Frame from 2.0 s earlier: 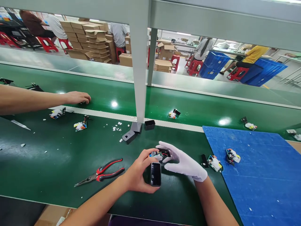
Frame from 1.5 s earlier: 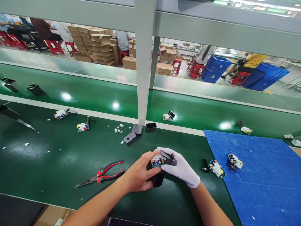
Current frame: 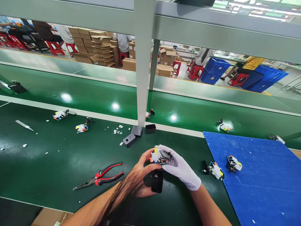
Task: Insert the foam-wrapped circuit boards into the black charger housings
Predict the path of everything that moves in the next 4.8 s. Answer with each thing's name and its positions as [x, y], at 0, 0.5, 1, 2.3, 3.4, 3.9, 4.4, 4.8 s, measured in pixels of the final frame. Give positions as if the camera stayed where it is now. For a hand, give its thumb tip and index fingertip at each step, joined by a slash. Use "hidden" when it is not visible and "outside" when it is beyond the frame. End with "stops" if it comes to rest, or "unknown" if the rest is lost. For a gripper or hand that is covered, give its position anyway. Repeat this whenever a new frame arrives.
black charger housing: [157, 181] [154, 168] [153, 173] stops
foam-wrapped circuit board with black plug cap: [160, 157] [162, 156] [151, 155] [153, 163] [151, 158] [146, 160] [143, 157] [148, 155]
left hand: [157, 187]/[162, 168] [157, 176]/[156, 153] [152, 165]/[154, 153] [156, 174]/[152, 157] [148, 163]/[153, 158] [141, 157]/[152, 155] [139, 150]/[149, 155] [147, 154]/[153, 147]
right hand: [164, 163]/[158, 147] [162, 156]/[161, 148] [162, 159]/[159, 156] [156, 170]/[159, 169] [157, 167]/[162, 169] [137, 127]/[135, 126] [146, 127]/[142, 131] [154, 165]/[153, 149]

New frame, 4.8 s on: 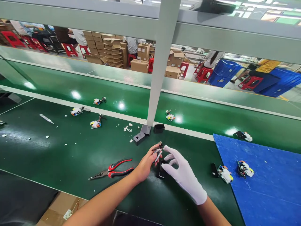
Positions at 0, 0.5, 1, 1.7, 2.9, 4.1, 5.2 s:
black charger housing: [162, 170] [162, 170] [160, 174] [159, 167] [160, 165] [157, 168] [155, 165]
foam-wrapped circuit board with black plug cap: [158, 153] [156, 151] [162, 162] [188, 148] [178, 162] [174, 169] [166, 156]
left hand: [157, 151]/[162, 146] [154, 150]/[159, 146] [163, 183]/[161, 150] [163, 179]/[164, 156] [166, 174]/[165, 155] [168, 177]/[167, 155] [156, 150]/[167, 161]
right hand: [163, 163]/[162, 148] [167, 160]/[179, 170] [160, 173]/[159, 152] [197, 141]/[185, 141] [184, 161]/[174, 150] [169, 175]/[173, 157] [172, 161]/[167, 159]

